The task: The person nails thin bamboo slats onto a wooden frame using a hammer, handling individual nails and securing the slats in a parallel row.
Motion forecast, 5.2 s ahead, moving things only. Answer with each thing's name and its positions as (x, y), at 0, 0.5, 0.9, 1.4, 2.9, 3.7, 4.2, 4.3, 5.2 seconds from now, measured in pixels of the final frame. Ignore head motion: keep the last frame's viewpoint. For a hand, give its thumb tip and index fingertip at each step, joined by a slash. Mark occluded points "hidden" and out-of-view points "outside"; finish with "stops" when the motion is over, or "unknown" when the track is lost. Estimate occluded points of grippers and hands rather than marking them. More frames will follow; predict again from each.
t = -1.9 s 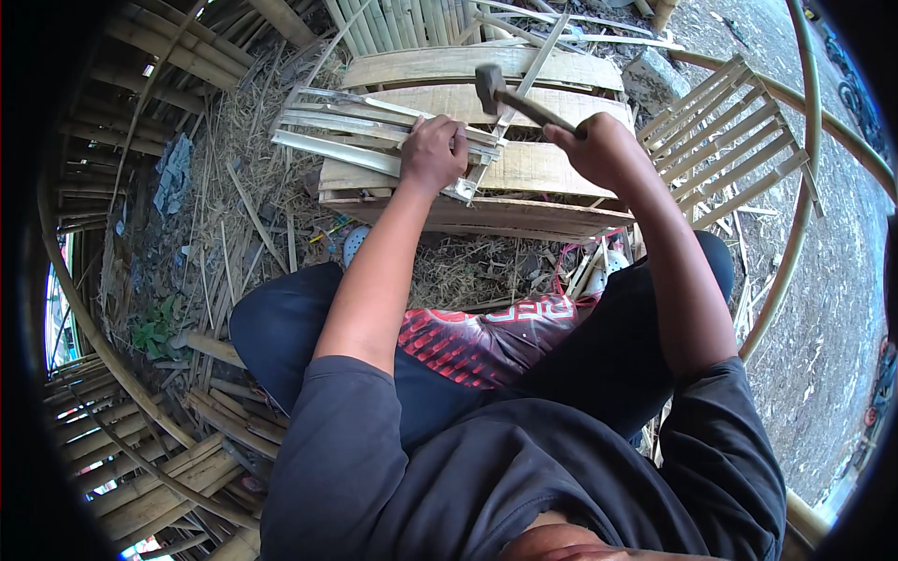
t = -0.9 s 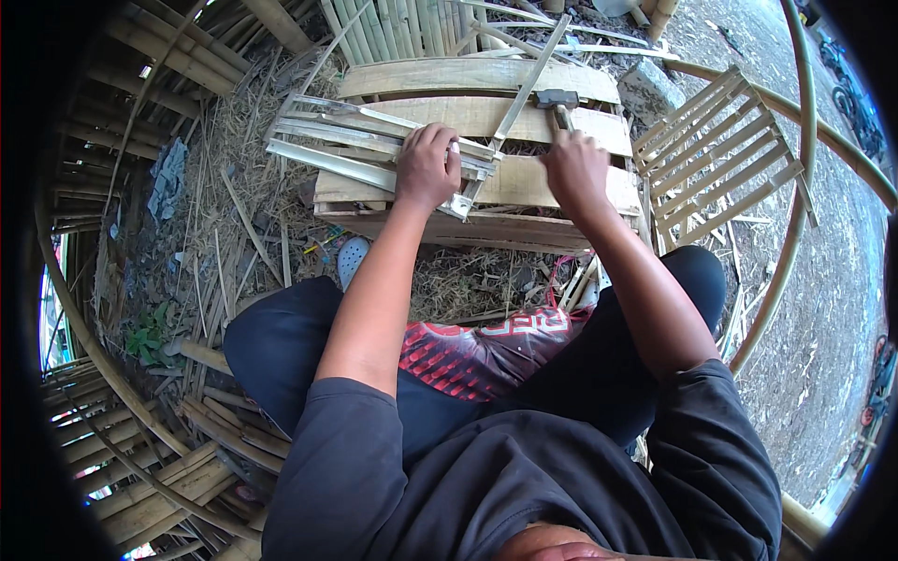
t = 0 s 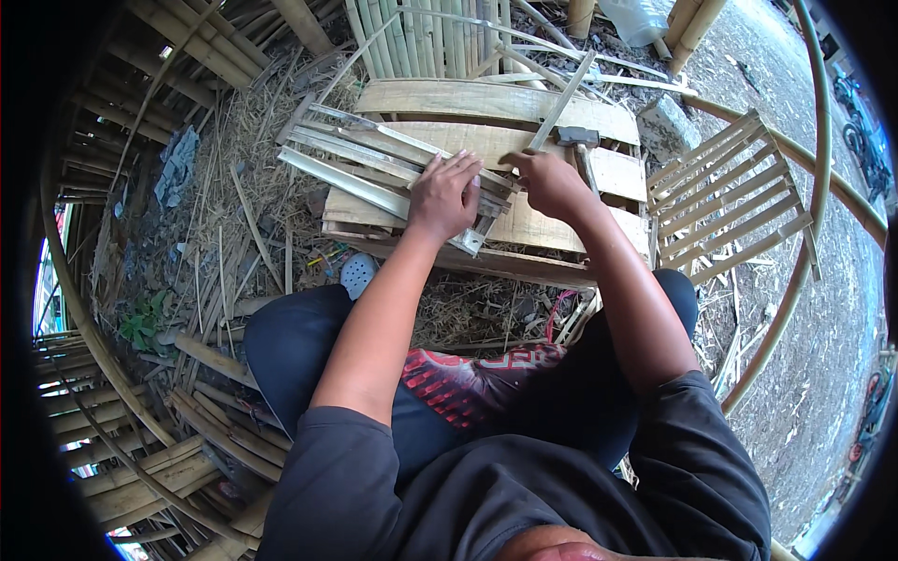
right hand: (520, 185)/(515, 170) (520, 184)/(518, 180) (522, 191)/(519, 186) (512, 181)/(533, 188) (507, 179)/(527, 186) (512, 179)/(503, 175) (506, 173)/(511, 173) (511, 167)/(517, 168) (514, 175)/(523, 181)

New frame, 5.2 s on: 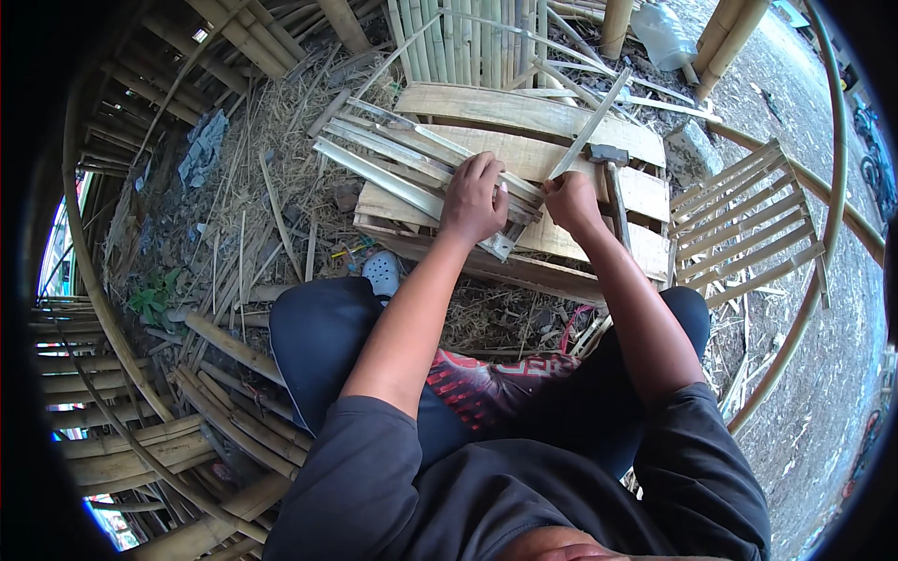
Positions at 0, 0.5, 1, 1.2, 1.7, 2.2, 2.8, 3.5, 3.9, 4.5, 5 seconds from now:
left hand: (498, 187)/(498, 168) (495, 189)/(500, 173) (495, 190)/(504, 164) (495, 192)/(504, 168) (494, 191)/(498, 175) (498, 189)/(501, 177) (502, 193)/(509, 176) (506, 189)/(509, 183) (504, 189)/(508, 181) (516, 171)/(504, 182) (531, 188)/(529, 183)
right hand: (541, 187)/(548, 194) (545, 174)/(552, 180) (551, 165)/(556, 169) (550, 169)/(557, 173) (549, 184)/(559, 186) (551, 182)/(552, 202) (554, 177)/(556, 189) (556, 179)/(561, 185) (546, 185)/(547, 182) (547, 190)/(541, 186) (543, 192)/(540, 186)

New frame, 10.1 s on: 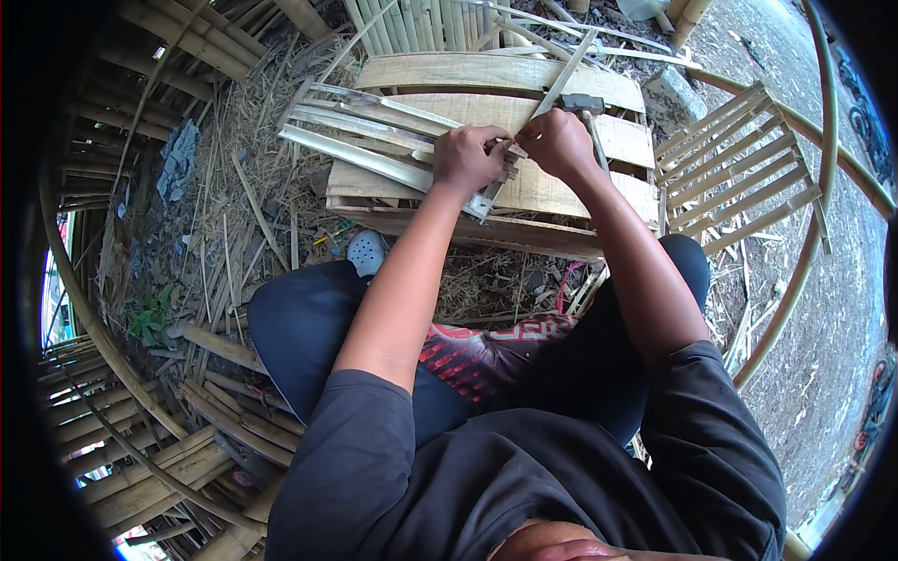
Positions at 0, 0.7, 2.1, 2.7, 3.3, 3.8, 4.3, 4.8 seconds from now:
hammer with wooden handle: (595, 139) (595, 139) (597, 129) (564, 123) (553, 136) (560, 141) (556, 131) (556, 143)
right hand: (523, 141)/(527, 136) (519, 140)/(526, 137) (595, 157)/(605, 160) (562, 147)/(590, 175) (554, 157)/(589, 182) (558, 161)/(595, 184) (556, 149)/(597, 182) (556, 151)/(599, 184)

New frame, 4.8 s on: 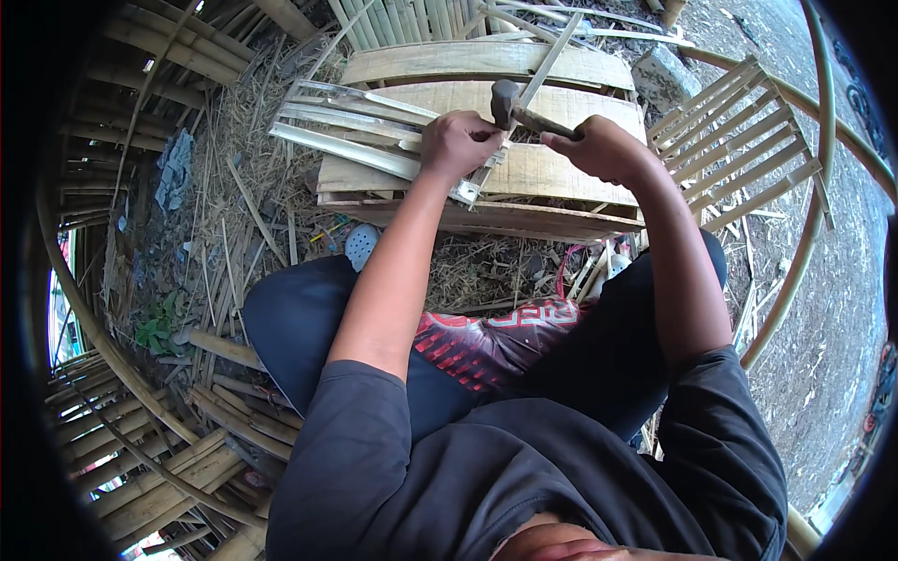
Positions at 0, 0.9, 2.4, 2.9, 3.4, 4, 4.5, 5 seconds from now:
hammer with wooden handle: (539, 123) (601, 95) (597, 121) stops
left hand: (502, 133)/(493, 133) (489, 126)/(489, 122) (475, 117)/(481, 104) (472, 123)/(477, 112) (484, 132)/(468, 93) (483, 140)/(442, 76) (483, 140)/(448, 80) (487, 143)/(468, 82)
right hand: (540, 133)/(587, 164) (600, 119)/(611, 129) (508, 141)/(516, 144) (511, 134)/(513, 143) (506, 135)/(515, 139) (507, 136)/(513, 140) (507, 140)/(516, 147) (509, 142)/(520, 134)

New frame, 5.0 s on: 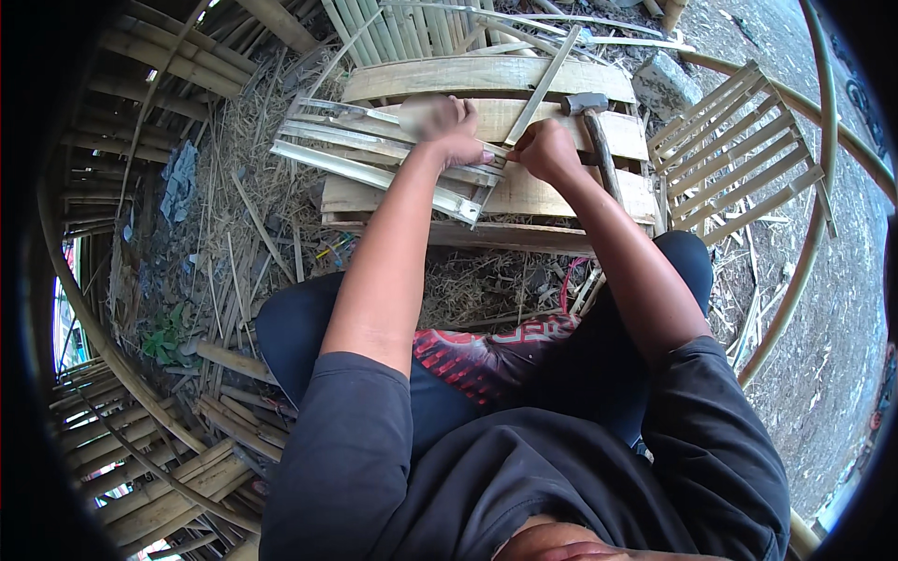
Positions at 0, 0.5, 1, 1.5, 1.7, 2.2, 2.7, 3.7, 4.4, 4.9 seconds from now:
hammer with wooden handle: (598, 137) (598, 137) (598, 137) (598, 137) (598, 137) (602, 137) (563, 144) (557, 142) (560, 131) (548, 170)
left hand: (487, 159)/(467, 98) (497, 154)/(496, 133) (490, 136)/(485, 137) (484, 126)/(480, 130) (489, 116)/(487, 116) (473, 108)/(472, 111) (465, 104)/(464, 107) (463, 106)/(460, 107) (468, 103)/(467, 103) (472, 105)/(471, 103)
right hand: (508, 159)/(520, 150) (487, 124)/(498, 125) (506, 129)/(527, 138) (493, 143)/(512, 152) (507, 133)/(524, 148) (604, 182)/(618, 177) (574, 162)/(601, 194) (554, 149)/(577, 185) (556, 136)/(574, 174) (536, 157)/(557, 198)

